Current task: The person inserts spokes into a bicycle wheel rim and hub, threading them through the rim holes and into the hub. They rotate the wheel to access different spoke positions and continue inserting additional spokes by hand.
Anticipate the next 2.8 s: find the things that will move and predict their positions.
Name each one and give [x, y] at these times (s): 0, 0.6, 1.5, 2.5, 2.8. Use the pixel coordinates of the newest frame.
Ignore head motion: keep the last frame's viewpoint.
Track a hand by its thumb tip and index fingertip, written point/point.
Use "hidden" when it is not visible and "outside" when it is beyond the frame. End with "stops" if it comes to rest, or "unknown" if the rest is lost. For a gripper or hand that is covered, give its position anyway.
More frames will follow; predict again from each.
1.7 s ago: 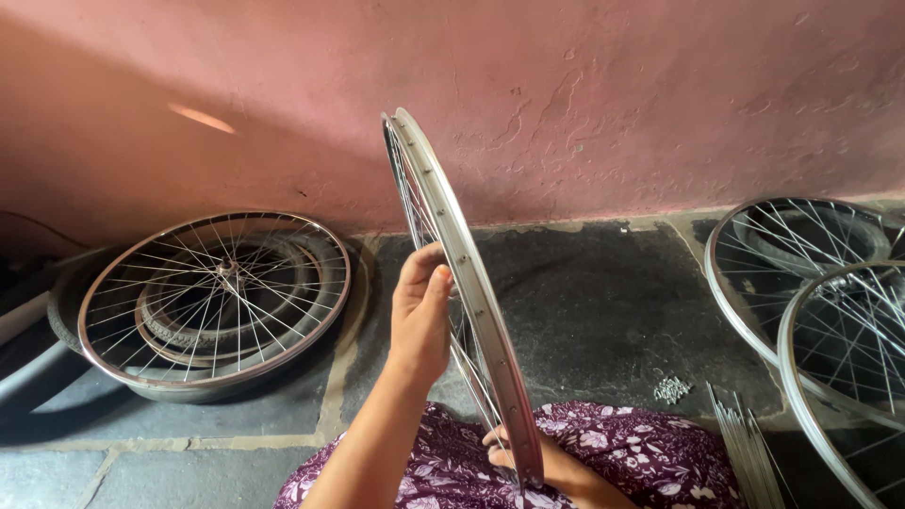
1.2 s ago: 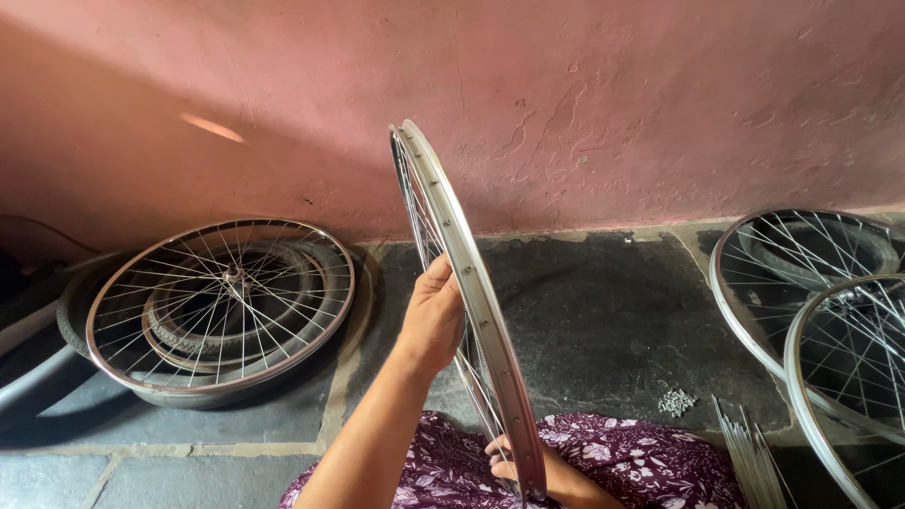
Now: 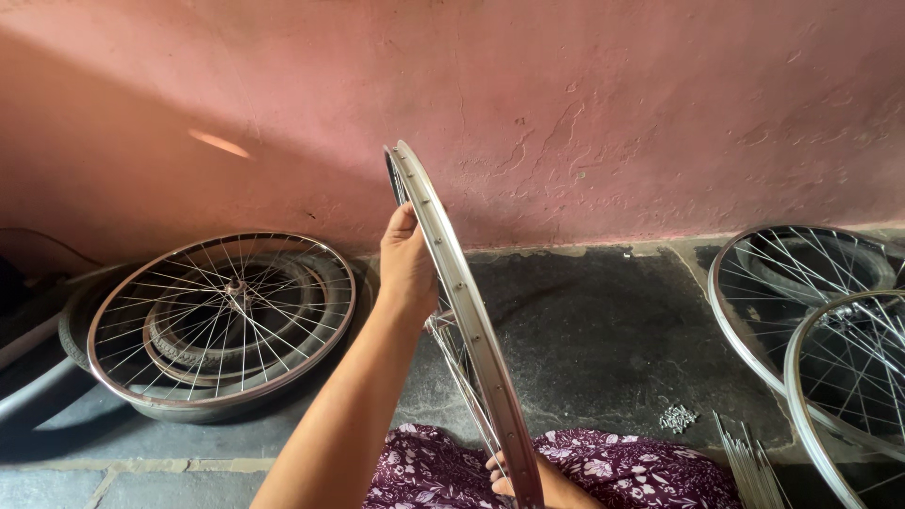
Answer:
silver spoked bicycle wheel: [460, 325] [444, 315] [420, 276] [428, 287] [465, 305]
left hand: [435, 210]/[436, 207] [478, 272]/[406, 182] [408, 179]/[383, 149] [454, 242]/[422, 203] [534, 372]/[482, 314]
right hand: [492, 475]/[492, 444] [494, 472]/[494, 460] [489, 485]/[490, 470] [508, 487]/[533, 414] [586, 406]/[584, 327]

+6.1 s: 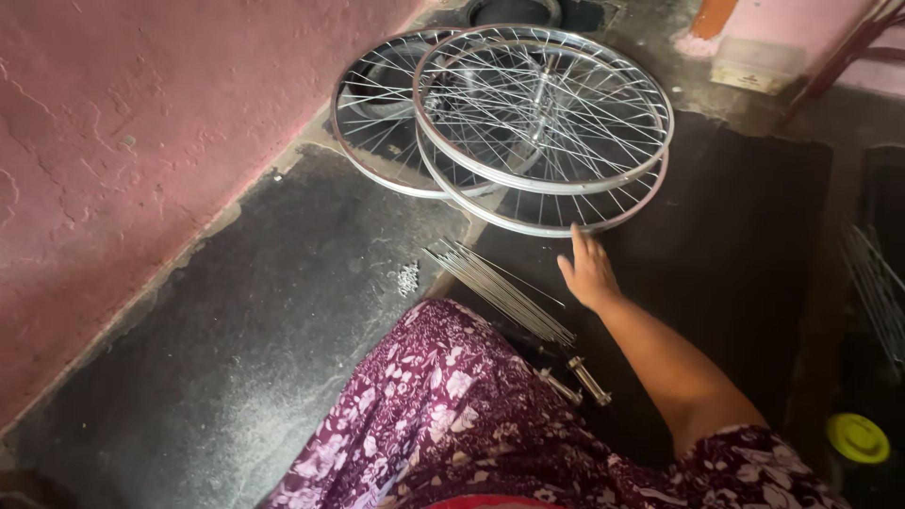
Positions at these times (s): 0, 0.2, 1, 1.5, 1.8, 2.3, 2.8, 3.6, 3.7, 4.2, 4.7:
metal wheel hub: [588, 380] [588, 380] [588, 380] [588, 380] [588, 380] [588, 380] [588, 380] [588, 380] [588, 380] [588, 380] [489, 422]
left hand: [312, 494]/[282, 473] [310, 504]/[280, 482] outside outside outside [345, 484]/[354, 492] [355, 471]/[393, 485] [349, 498]/[344, 495] [350, 495]/[346, 489] outside outside
right hand: [556, 254]/[575, 217] [619, 301]/[629, 269] [641, 378]/[650, 342] [642, 374]/[652, 338] [644, 366]/[655, 334] [454, 301]/[434, 303] [478, 323]/[459, 328] [533, 354]/[526, 363] [538, 342]/[529, 351] [582, 324]/[583, 304] [607, 334]/[611, 295]

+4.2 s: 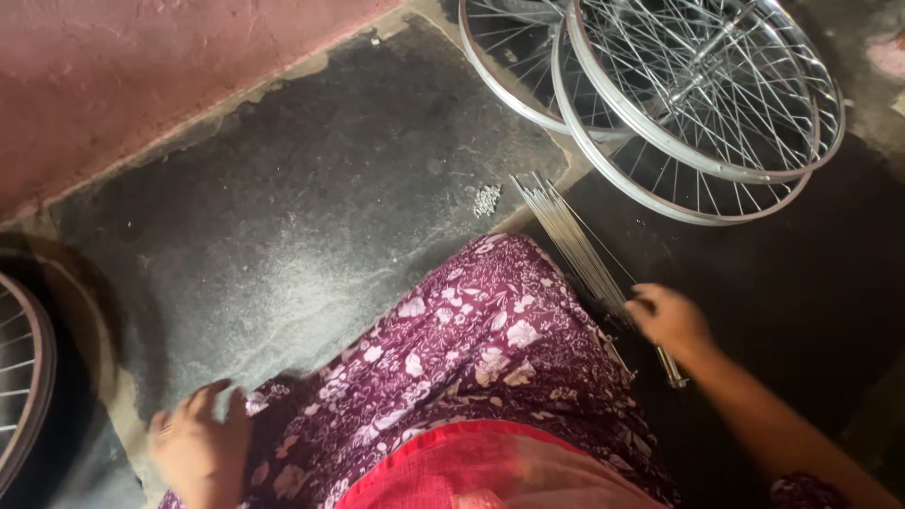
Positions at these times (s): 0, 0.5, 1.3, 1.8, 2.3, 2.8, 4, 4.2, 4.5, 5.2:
metal wheel hub: [669, 363] [545, 366] [374, 369] [251, 373] [263, 367] [260, 367] [289, 350] [301, 340] [301, 331] [321, 323]
bunch of metal spokes: [573, 247] [573, 247] [573, 247] [567, 233] [567, 237] [630, 201] [373, 234] [387, 238] [376, 246] [357, 240]
left hand: [241, 396]/[224, 385] [239, 429]/[229, 415] [356, 369]/[372, 348] [249, 351]/[244, 349] [262, 349]/[259, 347] [264, 348]/[259, 346] [316, 343]/[283, 339] [325, 334]/[295, 329] [324, 324]/[292, 320] [342, 320]/[308, 314]
right hand: [632, 308]/[639, 289] [651, 326]/[673, 292] [454, 319]/[442, 274] [580, 255]/[600, 241] [574, 255]/[584, 240] [628, 220]/[620, 217] [384, 262]/[381, 253] [391, 254]/[391, 245] [389, 240]/[402, 240] [380, 308]/[380, 263]

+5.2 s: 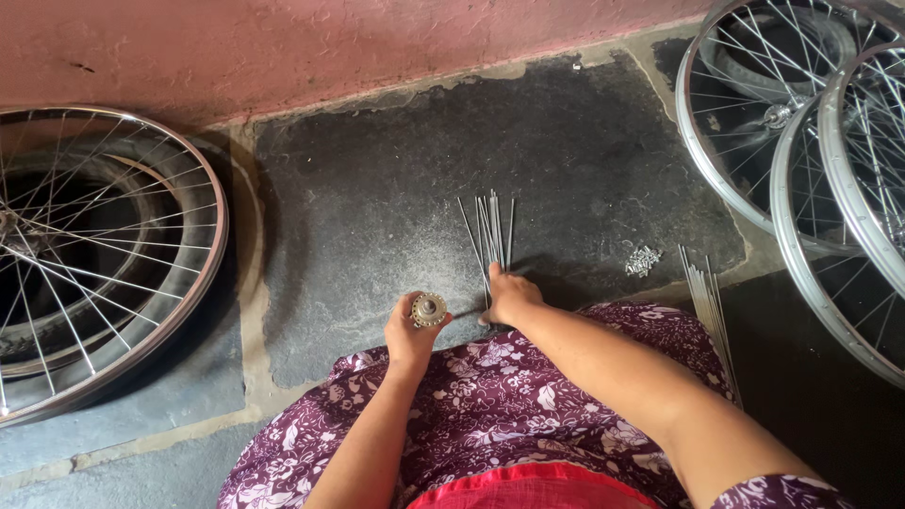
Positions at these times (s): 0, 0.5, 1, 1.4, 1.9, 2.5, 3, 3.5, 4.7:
single metal spoke: hidden hidden [504, 310] [492, 347] [476, 341] [436, 260] [435, 255] hidden hidden
single metal spoke: hidden hidden hidden hidden hidden hidden hidden [495, 242] [492, 361]
left hand: [448, 316]/[421, 297] [444, 313]/[416, 293] [440, 312]/[417, 292] [429, 304]/[411, 287] stops
right hand: [483, 319]/[498, 275] [524, 277]/[522, 265] [531, 332]/[517, 329] [548, 418]/[547, 401] [523, 414]/[524, 401] [516, 290]/[518, 284] [533, 284]/[530, 282] [536, 293]/[522, 290] [551, 445]/[548, 430]

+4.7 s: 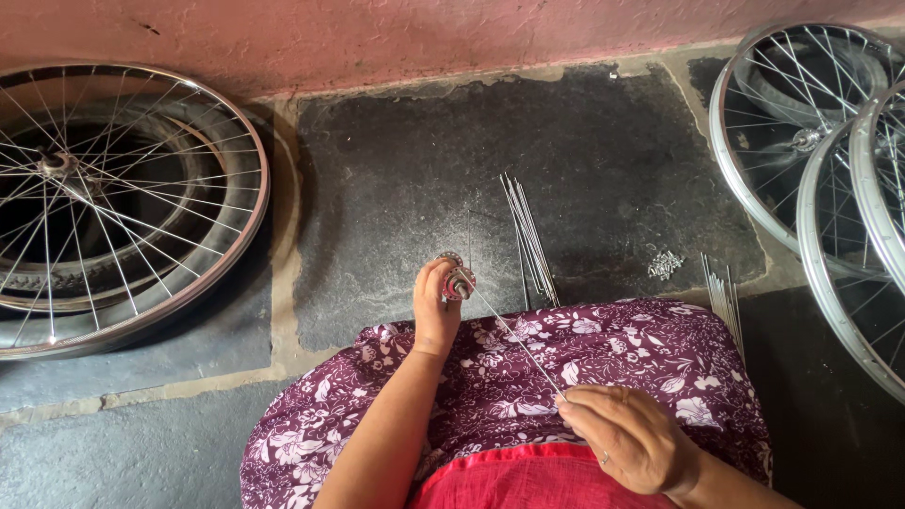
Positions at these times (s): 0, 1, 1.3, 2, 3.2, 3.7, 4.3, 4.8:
metal wheel hub: [455, 281] [453, 280] [451, 279] [439, 281] [442, 283] [436, 284] [426, 263] [429, 259]
single metal spoke: hidden [469, 247] hidden hidden [452, 220] stops
single metal spoke: [518, 339] hidden hidden hidden [438, 217] stops
single metal spoke: hidden hidden hidden hidden hidden [536, 234] [510, 339] [500, 342]
left hand: [457, 289]/[450, 265] [455, 288]/[448, 265] [458, 291]/[449, 262] [457, 281]/[441, 268] [437, 279]/[431, 283] [440, 278]/[425, 271] [439, 275]/[421, 255] [447, 276]/[425, 250]
right hand: [569, 424]/[569, 409] [554, 277]/[557, 274] [557, 277]/[554, 281] [550, 292]/[556, 285] [561, 288]/[557, 290] [554, 283]/[553, 278] [550, 412]/[545, 404] [547, 409]/[538, 402]

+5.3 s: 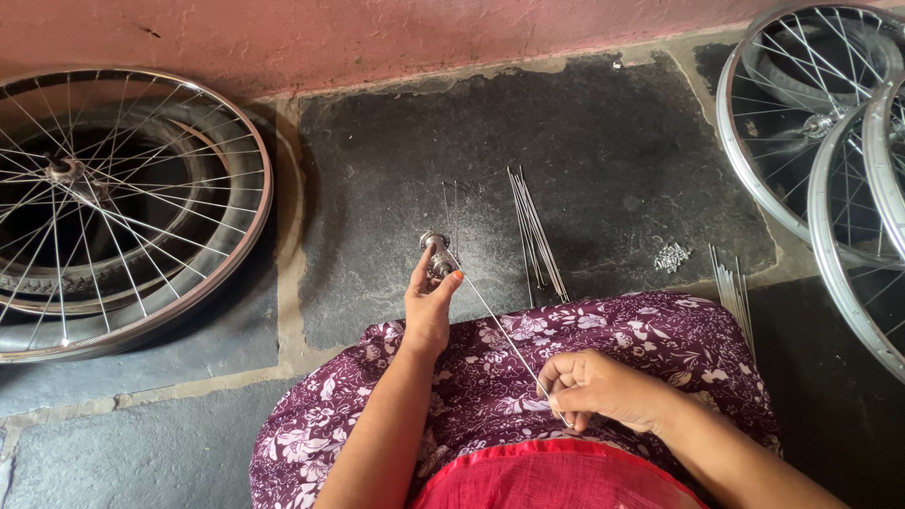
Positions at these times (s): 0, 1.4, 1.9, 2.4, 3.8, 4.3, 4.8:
single metal spoke: [506, 335] [404, 221] [403, 236] stops
single metal spoke: hidden hidden hidden [524, 278] [506, 346] stops
left hand: [459, 276]/[434, 246] [467, 286]/[446, 250] [462, 280]/[436, 264] stops
right hand: [550, 404]/[544, 396] [516, 269]/[520, 257] [527, 290]/[537, 289] [550, 350]/[550, 347] [544, 403]/[535, 397] stops

